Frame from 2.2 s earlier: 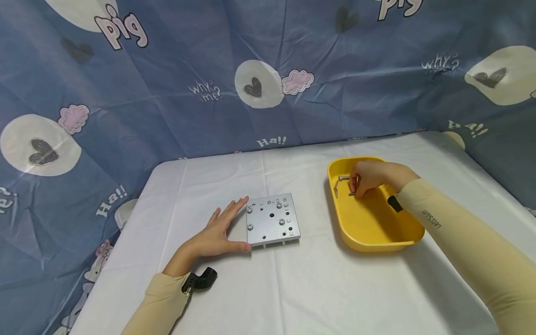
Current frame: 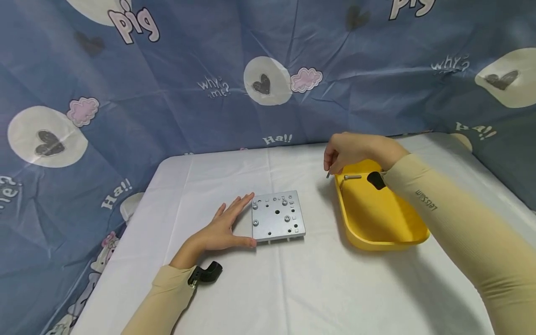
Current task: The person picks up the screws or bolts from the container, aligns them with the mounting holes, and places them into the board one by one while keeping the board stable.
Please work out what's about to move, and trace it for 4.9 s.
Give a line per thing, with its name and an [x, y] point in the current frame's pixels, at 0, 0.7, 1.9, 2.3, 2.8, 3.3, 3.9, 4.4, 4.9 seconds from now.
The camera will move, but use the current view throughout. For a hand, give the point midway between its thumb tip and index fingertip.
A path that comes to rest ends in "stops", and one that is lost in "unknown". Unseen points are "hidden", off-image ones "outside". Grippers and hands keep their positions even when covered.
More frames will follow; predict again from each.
short silver screw: [328, 174] [292, 187] [268, 203] [267, 204] hidden hidden hidden hidden hidden
right hand: [324, 174] [288, 185] [265, 200] stops

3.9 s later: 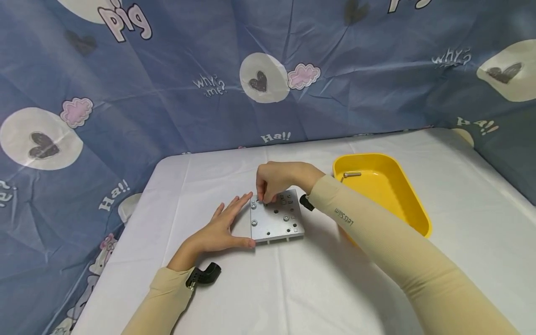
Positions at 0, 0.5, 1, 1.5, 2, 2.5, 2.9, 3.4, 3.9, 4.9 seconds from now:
right hand: [260, 202] [260, 203] [261, 202] [264, 200] [280, 192] [302, 183] [319, 177] [335, 174] [338, 186] [362, 189]

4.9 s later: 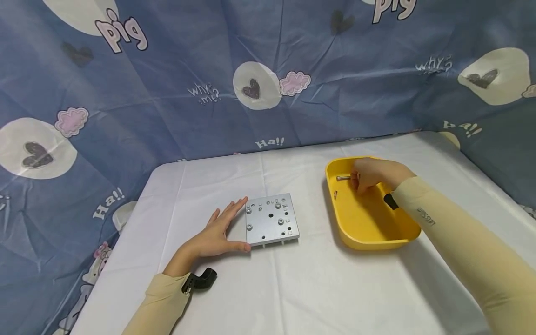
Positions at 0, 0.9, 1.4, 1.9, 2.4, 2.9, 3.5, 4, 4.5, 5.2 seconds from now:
long thin silver screw: hidden hidden hidden [355, 183] [350, 172] [338, 167] [312, 164] [285, 173] [264, 189] [250, 197]
right hand: [353, 191] [360, 188] [358, 190] [353, 183] [345, 171] [332, 164] [307, 163] [279, 173] [258, 187] [246, 199]

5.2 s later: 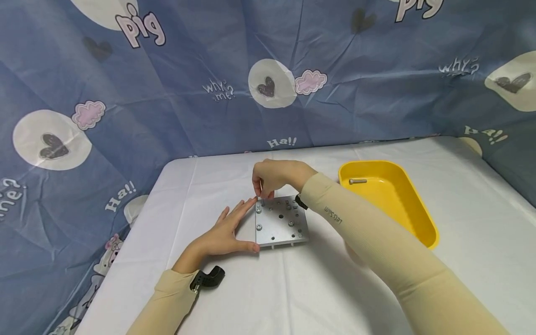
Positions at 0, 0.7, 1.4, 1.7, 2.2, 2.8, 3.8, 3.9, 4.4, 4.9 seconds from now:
right hand: [257, 199] [260, 198] [265, 196] [274, 190] [288, 183] [304, 178] [338, 178] [341, 181] [345, 199] [348, 201]

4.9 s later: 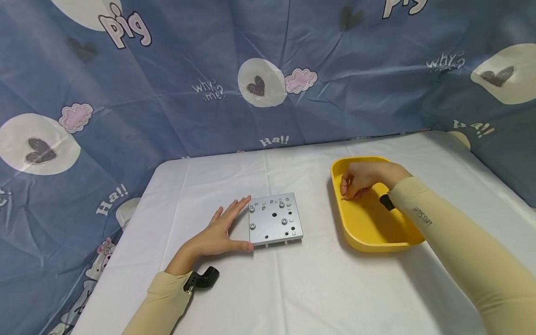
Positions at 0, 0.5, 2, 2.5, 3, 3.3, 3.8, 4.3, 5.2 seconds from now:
small silver screw: [343, 198] [358, 197] [358, 197] [358, 198] [353, 183] [348, 180] [334, 178] [315, 183] [290, 208]
right hand: [340, 198] [355, 201] [355, 200] [356, 200] [353, 186] [344, 181] [329, 179] [310, 183] [289, 206]

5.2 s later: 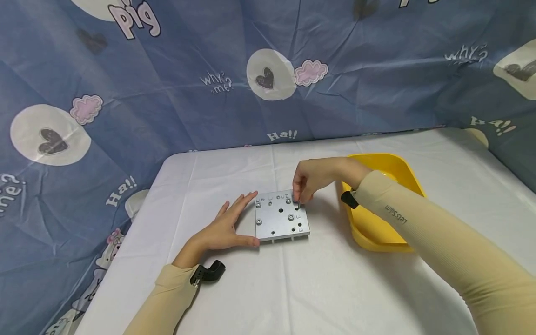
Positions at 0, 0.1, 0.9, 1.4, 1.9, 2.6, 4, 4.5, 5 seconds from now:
right hand: [296, 202] [294, 202] [290, 206] [292, 206] [291, 206] [294, 202] [341, 170] [349, 179] [353, 184]

